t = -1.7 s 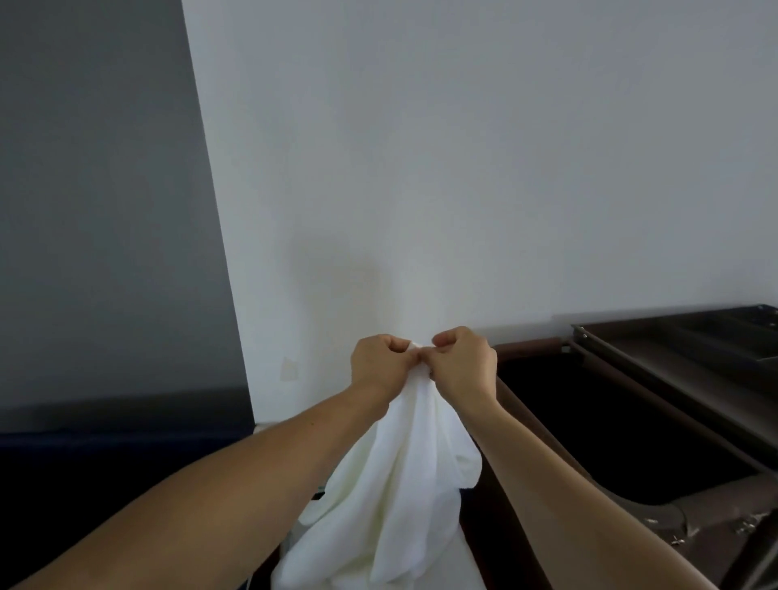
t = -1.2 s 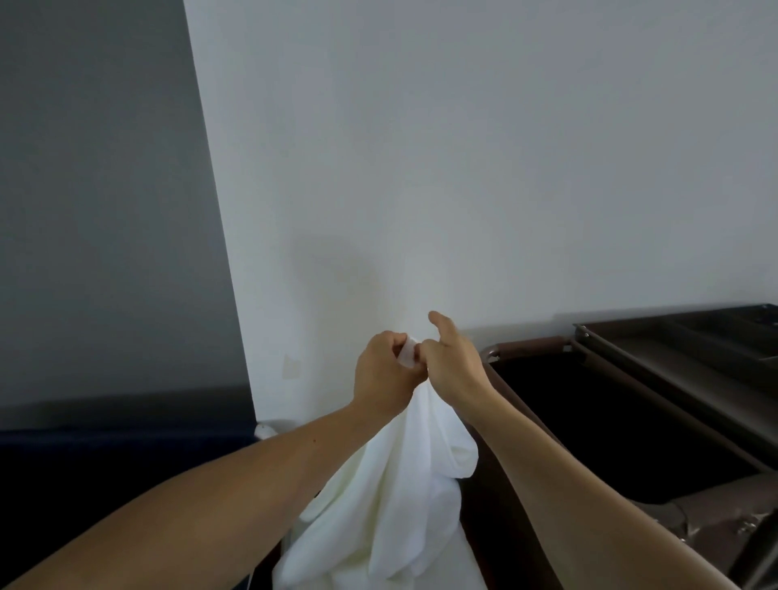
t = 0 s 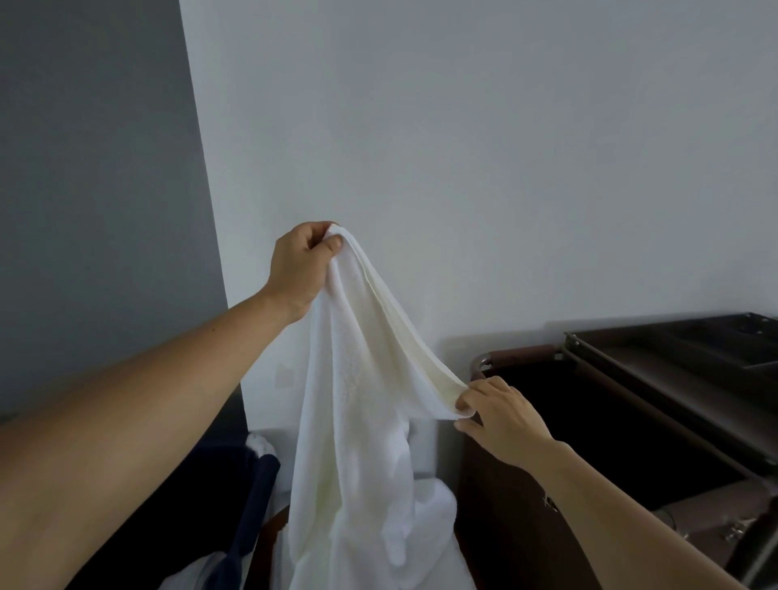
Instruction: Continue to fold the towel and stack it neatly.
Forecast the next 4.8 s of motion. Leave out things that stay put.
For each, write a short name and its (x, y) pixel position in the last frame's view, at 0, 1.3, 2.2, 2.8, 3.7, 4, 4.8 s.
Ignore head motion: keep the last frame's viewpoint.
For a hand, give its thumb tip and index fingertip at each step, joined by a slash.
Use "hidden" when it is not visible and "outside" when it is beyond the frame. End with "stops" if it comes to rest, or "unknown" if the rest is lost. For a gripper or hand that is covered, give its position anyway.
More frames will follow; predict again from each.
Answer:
white towel: (371, 438) (386, 378) (380, 365) (354, 365) (358, 378) (362, 381) (375, 314)
left hand: (333, 237)/(338, 226) (249, 211)/(253, 212) (224, 199)/(220, 201) (209, 161)/(207, 163) (221, 192)/(222, 195) (241, 208)/(239, 209) (221, 169)/(220, 167)
right hand: (455, 416)/(454, 400) (481, 215)/(484, 212) (466, 133)/(468, 127) (482, 149)/(487, 149) (477, 180)/(481, 177) (467, 202)/(469, 201) (503, 172)/(503, 170)

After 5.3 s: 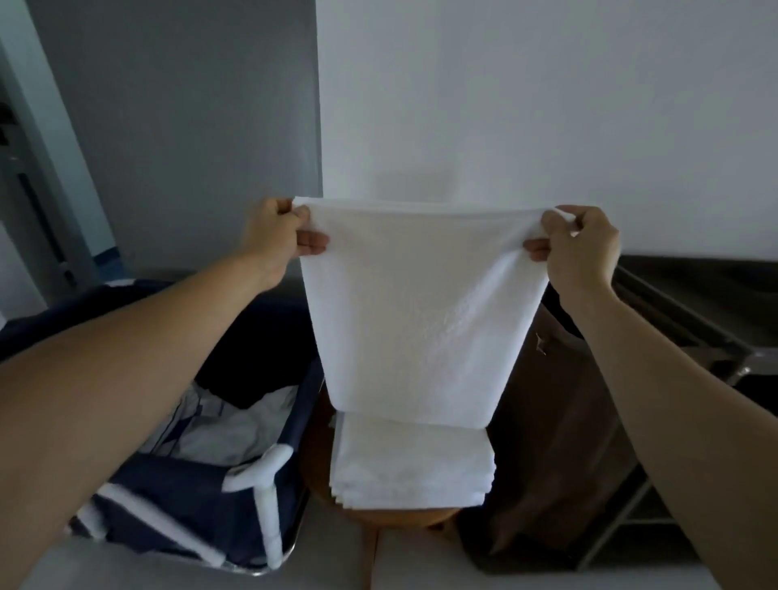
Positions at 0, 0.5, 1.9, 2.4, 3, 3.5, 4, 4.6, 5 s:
white towel: (419, 310) (406, 449) (408, 436) (409, 447) stops
left hand: (302, 212)/(301, 211) (272, 369)/(277, 367) (358, 377)/(358, 378) (358, 379)/(355, 379) (363, 414)/(347, 409) (348, 456)/(337, 451) (345, 480)/(332, 475) (344, 490)/(342, 489) (348, 466)/(337, 477)
right hand: (554, 215)/(557, 215) (572, 376)/(569, 374) (457, 394)/(464, 397) (466, 394)/(472, 397) (467, 416)/(479, 409) (471, 465)/(489, 468) (479, 490)/(483, 513) (468, 487)/(482, 502) (470, 484)/(477, 490)

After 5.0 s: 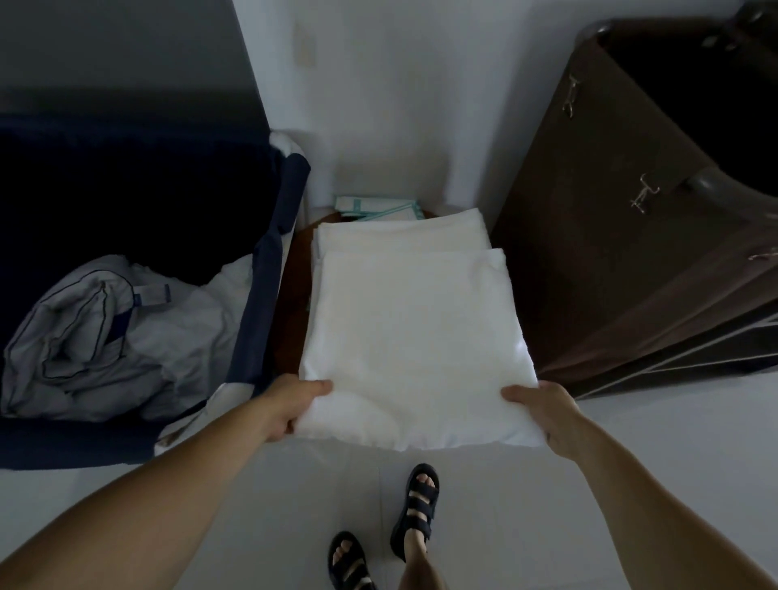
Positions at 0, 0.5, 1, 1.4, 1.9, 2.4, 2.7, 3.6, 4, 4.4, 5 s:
white towel: (416, 348) (426, 242) (416, 115) (409, 300) (412, 283) (408, 302) (408, 304) (410, 297) stops
right hand: (500, 396)/(508, 398) (540, 224)/(538, 228) (531, 91)/(534, 102) (496, 318)/(500, 313) (504, 293)/(513, 297) (474, 289)/(495, 298) (466, 240)/(483, 255) (434, 238)/(450, 216) (429, 272)/(443, 244) (437, 301)/(449, 272) (449, 343)/(465, 313)

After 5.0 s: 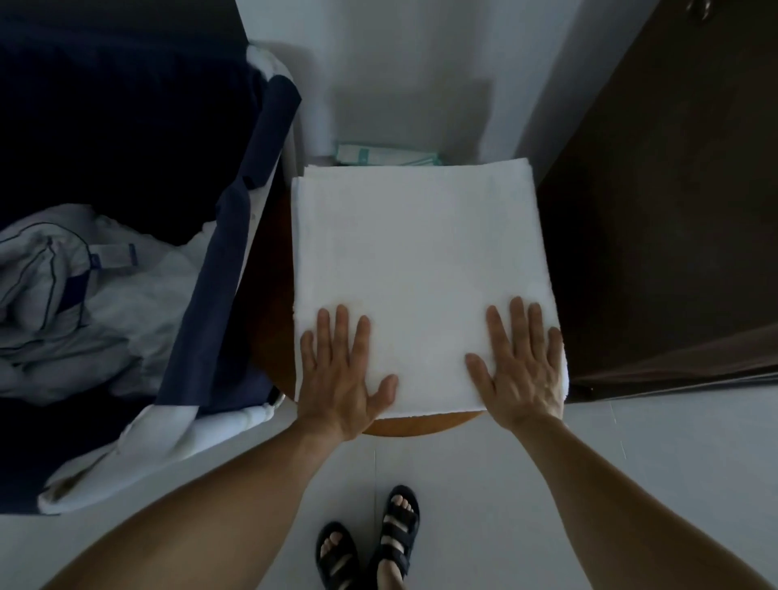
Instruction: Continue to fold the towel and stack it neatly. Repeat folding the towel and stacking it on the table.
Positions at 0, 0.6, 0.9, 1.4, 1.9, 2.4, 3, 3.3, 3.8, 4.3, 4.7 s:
white towel: (140, 314) (140, 314) (140, 314) (140, 314) (191, 292) (47, 232) outside hidden hidden outside outside
left hand: (391, 374)/(362, 320) (257, 232)/(208, 168) (19, 216)/outside (24, 265)/(31, 248) (75, 286)/(80, 273) (44, 233)/(45, 182) outside unknown
right hand: (473, 350)/(497, 309) (315, 237)/(346, 163) (82, 204)/(100, 135) (110, 315)/(149, 263) (173, 315)/(182, 312) (92, 182)/(72, 182) outside outside unknown

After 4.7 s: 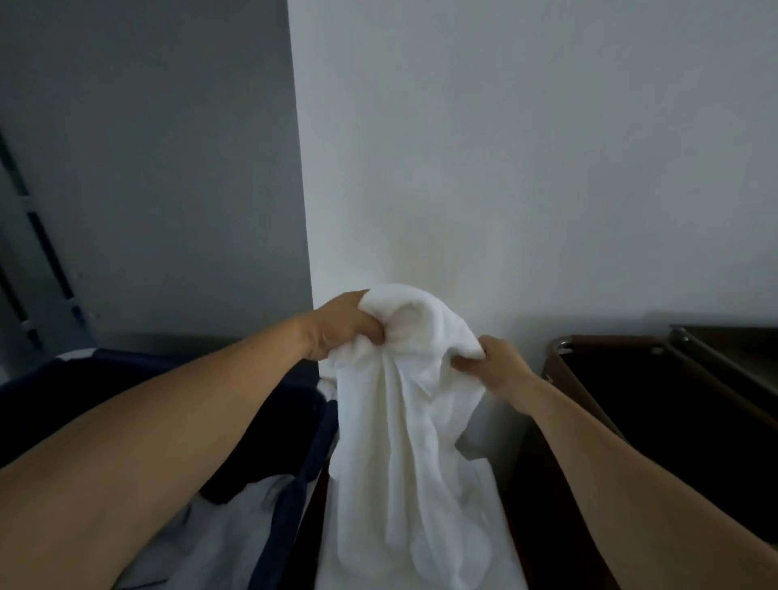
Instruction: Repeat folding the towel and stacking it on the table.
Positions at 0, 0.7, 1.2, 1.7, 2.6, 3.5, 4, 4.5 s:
white towel: (407, 426) (400, 428) (426, 471) (450, 438) (443, 453) (416, 453) (433, 448) (449, 439)
left hand: (382, 341)/(401, 314) (421, 288)/(429, 303) (429, 361)/(444, 362) (467, 273)/(474, 281) (485, 354)/(476, 332) (459, 341)/(451, 336) (409, 360)/(396, 359) (415, 376)/(412, 385)
right hand: (451, 359)/(464, 360) (476, 390)/(480, 381) (480, 305)/(468, 303) (494, 303)/(478, 298) (473, 327)/(470, 328) (448, 362)/(446, 330) (499, 326)/(505, 305) (520, 284)/(513, 281)

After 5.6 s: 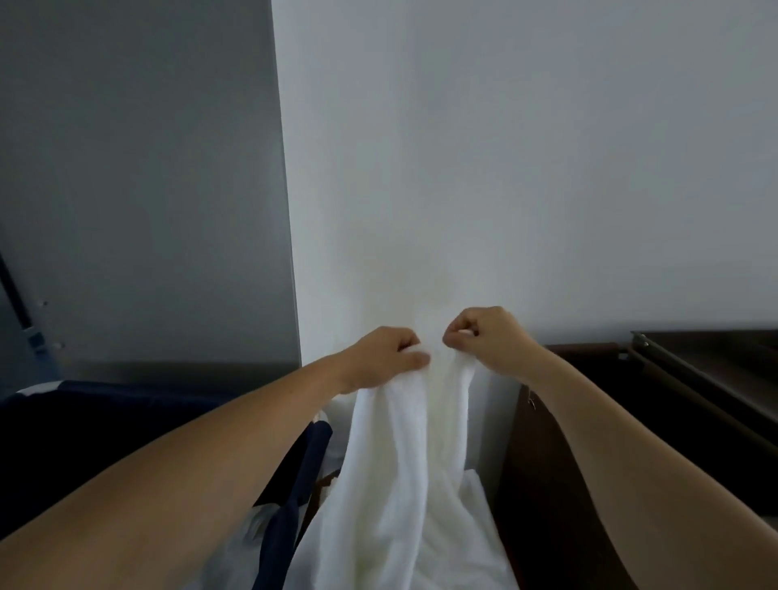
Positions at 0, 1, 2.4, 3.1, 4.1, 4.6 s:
white towel: (407, 474) (412, 466) (430, 462) (435, 477) (431, 396) (449, 397)
left hand: (430, 354)/(413, 365) (453, 336)/(424, 342) (442, 353)/(426, 361) (429, 340)/(435, 362) (422, 206)/(429, 212) (408, 198)/(414, 203)
right hand: (441, 337)/(440, 331) (443, 351)/(457, 347) (447, 359)/(464, 359) (442, 336)/(446, 331) (447, 311)/(454, 280) (488, 349)/(479, 347)

